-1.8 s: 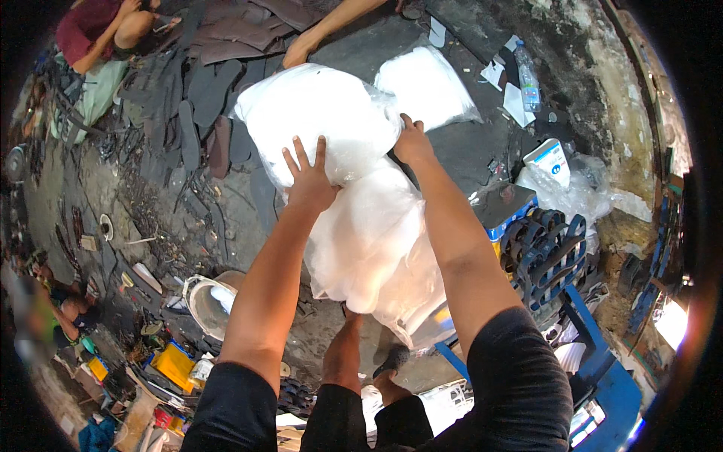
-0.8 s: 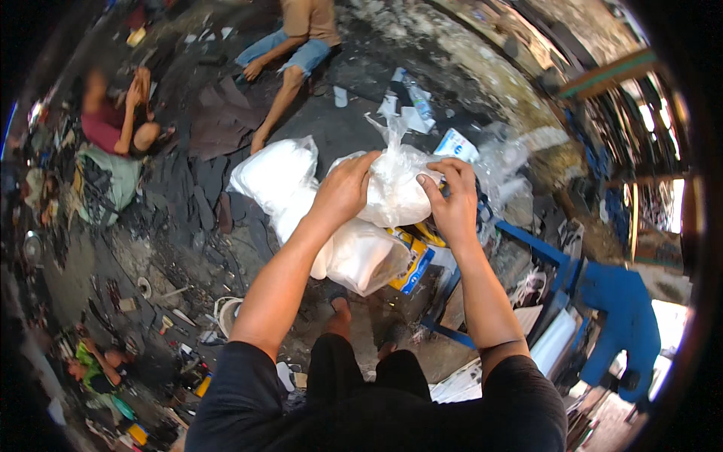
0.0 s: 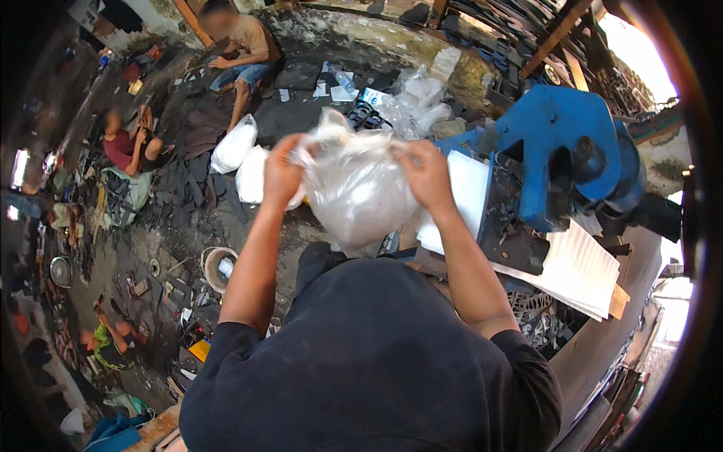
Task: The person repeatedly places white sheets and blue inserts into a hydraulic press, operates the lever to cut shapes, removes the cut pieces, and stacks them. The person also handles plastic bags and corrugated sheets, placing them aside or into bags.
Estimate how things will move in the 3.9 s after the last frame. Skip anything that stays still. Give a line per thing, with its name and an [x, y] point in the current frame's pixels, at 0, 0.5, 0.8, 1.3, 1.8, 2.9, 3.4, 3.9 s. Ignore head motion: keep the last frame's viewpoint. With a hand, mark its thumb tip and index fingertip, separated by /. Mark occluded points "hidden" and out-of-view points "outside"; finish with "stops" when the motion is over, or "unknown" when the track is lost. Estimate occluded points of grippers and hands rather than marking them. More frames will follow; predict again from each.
clear plastic bag of white cut pieces: [355, 183] [348, 234] [371, 302] [370, 340] [412, 336] [452, 335] [457, 339] [467, 336]
left hand: [312, 150]/[310, 142] [271, 174]/[259, 173] [340, 263]/[340, 243] [336, 310]/[344, 284] [378, 323]/[378, 315] [374, 298]/[377, 289] [418, 300]/[420, 305] [426, 315]/[441, 290]
right hand: [397, 156]/[400, 140] [435, 292]/[431, 279] [394, 293]/[411, 260] [385, 327]/[392, 309] [462, 326]/[468, 316] [504, 333]/[495, 330] [501, 349]/[502, 343] [506, 341]/[506, 332]

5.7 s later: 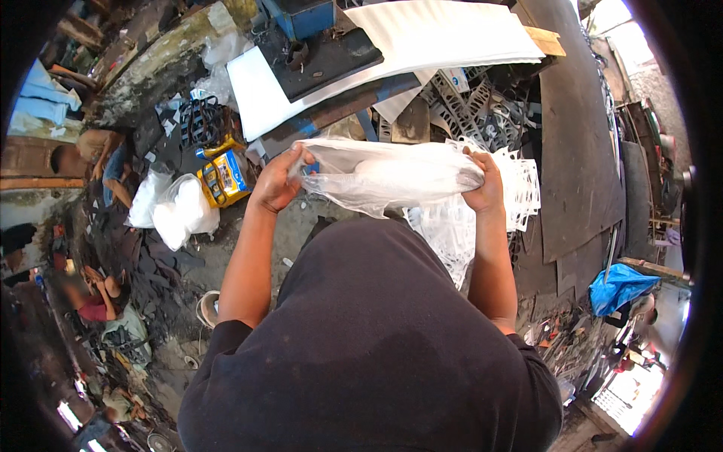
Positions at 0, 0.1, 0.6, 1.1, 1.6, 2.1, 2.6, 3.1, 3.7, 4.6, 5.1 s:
clear plastic bag of white cut pieces: [386, 175] [382, 175] [374, 170] [366, 161] [367, 172] [394, 179] [392, 156] [386, 162] [387, 156] [385, 160] [383, 148]
left hand: [300, 147]/[309, 161] [285, 142]/[294, 151] [311, 175]/[301, 165] [284, 140]/[299, 143] [291, 155]/[301, 162] [376, 162]/[367, 146] [378, 150]/[374, 146] [374, 144]/[369, 140] [373, 144]/[370, 139] [373, 140]/[372, 135] [358, 157]/[353, 144]
right hand: [476, 153]/[465, 152] [469, 156]/[459, 152] [457, 148]/[449, 146] [448, 151]/[442, 145] [440, 144]/[433, 145] [431, 139]/[427, 147] [408, 147]/[414, 146] [383, 160]/[398, 159] [384, 154]/[401, 153] [380, 174]/[390, 172] [378, 152]/[393, 148]

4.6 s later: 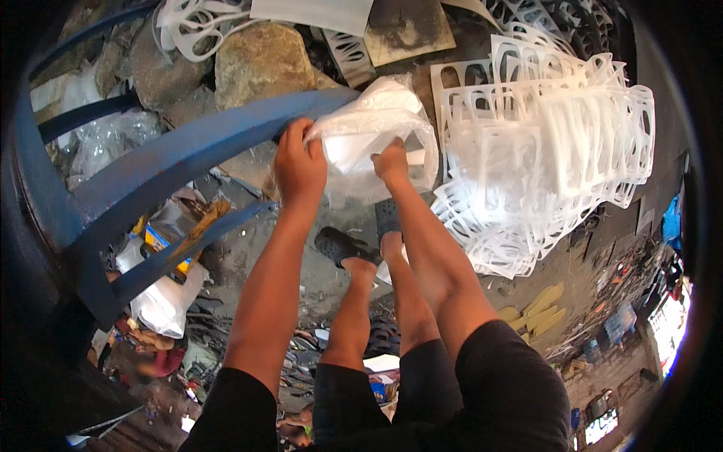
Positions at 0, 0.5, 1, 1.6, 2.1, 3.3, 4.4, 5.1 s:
clear plastic bag of white cut pieces: [373, 138] [355, 121] [362, 122] [372, 134] [367, 130] [367, 129] [363, 143] [363, 143]
left hand: [315, 135]/[309, 122] [308, 173]/[285, 148] [306, 168]/[290, 149] [316, 141]/[294, 125] [314, 145]/[287, 137] [375, 115]/[352, 84] [77, 357]/[78, 347] [57, 306]/[58, 287]
right hand: [376, 154]/[395, 140] [345, 146]/[379, 114] [318, 137]/[346, 105] [423, 155]/[440, 131] [415, 148]/[434, 129] [402, 147]/[410, 118] unknown

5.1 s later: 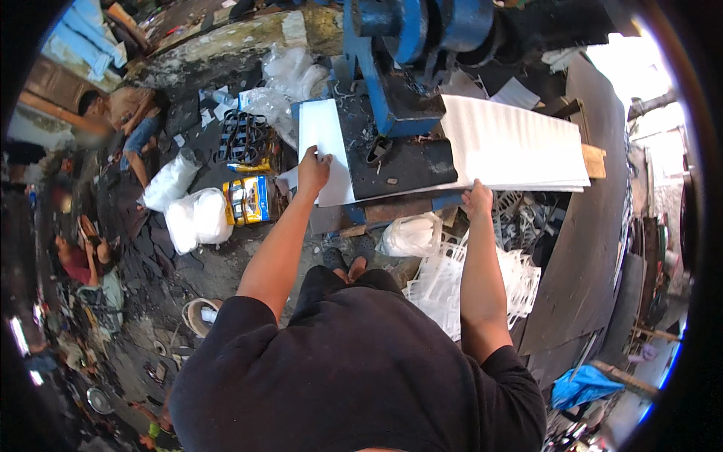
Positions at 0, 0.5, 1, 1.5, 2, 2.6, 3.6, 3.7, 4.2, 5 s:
stack of long white foam sheets: [469, 147] [465, 146] [462, 145] [464, 148] [462, 145] [466, 146] [466, 146] [472, 147] [411, 145] [411, 145]
blue steel sole-shaped cutting die: hidden hidden hidden hidden hidden hidden [481, 223] [482, 244] [243, 187] [232, 128]
left hand: [330, 158]/[317, 150] [332, 151]/[317, 149] [303, 152]/[292, 153] [316, 154]/[301, 154] [324, 184]/[286, 152] [306, 164]/[307, 171] [325, 172]/[323, 169] [328, 172]/[327, 171] [283, 234]/[284, 238] [271, 251]/[270, 252]
right hand: [476, 179]/[472, 184] [477, 181]/[476, 188] [472, 180]/[472, 188] [480, 179]/[473, 186] [485, 179]/[487, 188] [477, 192]/[476, 186] [486, 223]/[482, 214] [497, 242]/[485, 234] [249, 193]/[250, 180] [235, 144]/[232, 135]

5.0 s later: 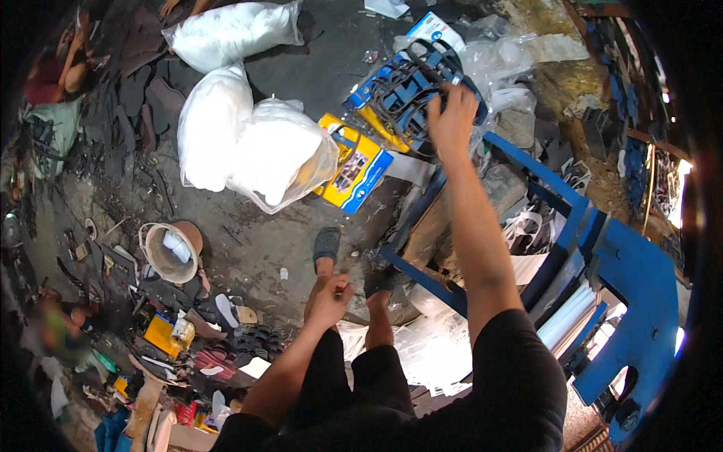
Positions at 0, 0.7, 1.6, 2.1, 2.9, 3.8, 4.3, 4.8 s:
stack of long white foam sheets: [568, 320] [568, 320] [564, 361] [565, 355] [564, 360] [565, 362] [564, 356] [562, 367]
blue steel sole-shaped cutting die: hidden [362, 171] [535, 420] [531, 422] [522, 424] [516, 423] [527, 416] [544, 335]
left hand: [350, 288]/[344, 280] [334, 279]/[331, 273] [530, 314]/[533, 293] [538, 306]/[542, 288] [539, 296]/[538, 277] [543, 300]/[540, 278] [529, 298]/[522, 289] [522, 315]/[518, 310]
right hand: [429, 105]/[438, 90] [348, 193]/[375, 183] [513, 443]/[516, 439] [513, 441]/[515, 435] [504, 444]/[506, 439] [497, 444]/[499, 439] [507, 438]/[510, 430] [512, 359]/[517, 353]

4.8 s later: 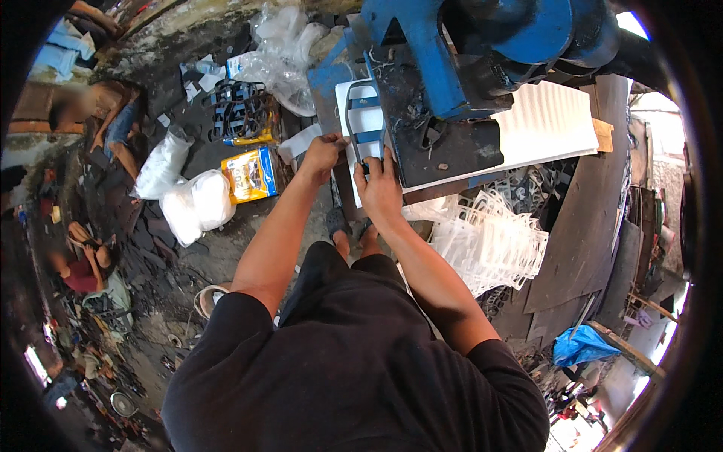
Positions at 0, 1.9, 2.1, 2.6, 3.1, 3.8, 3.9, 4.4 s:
left hand: [348, 137]/[350, 138] [355, 143]/[361, 138] [356, 143]/[361, 135] [353, 116]/[352, 112] [369, 89]/[370, 82] [376, 87]/[381, 80] stops
right hand: [358, 167]/[369, 160] [519, 152]/[508, 157] [516, 148]/[510, 158] [518, 155]/[510, 159] [417, 185]/[413, 175] [408, 191]/[423, 176] stops

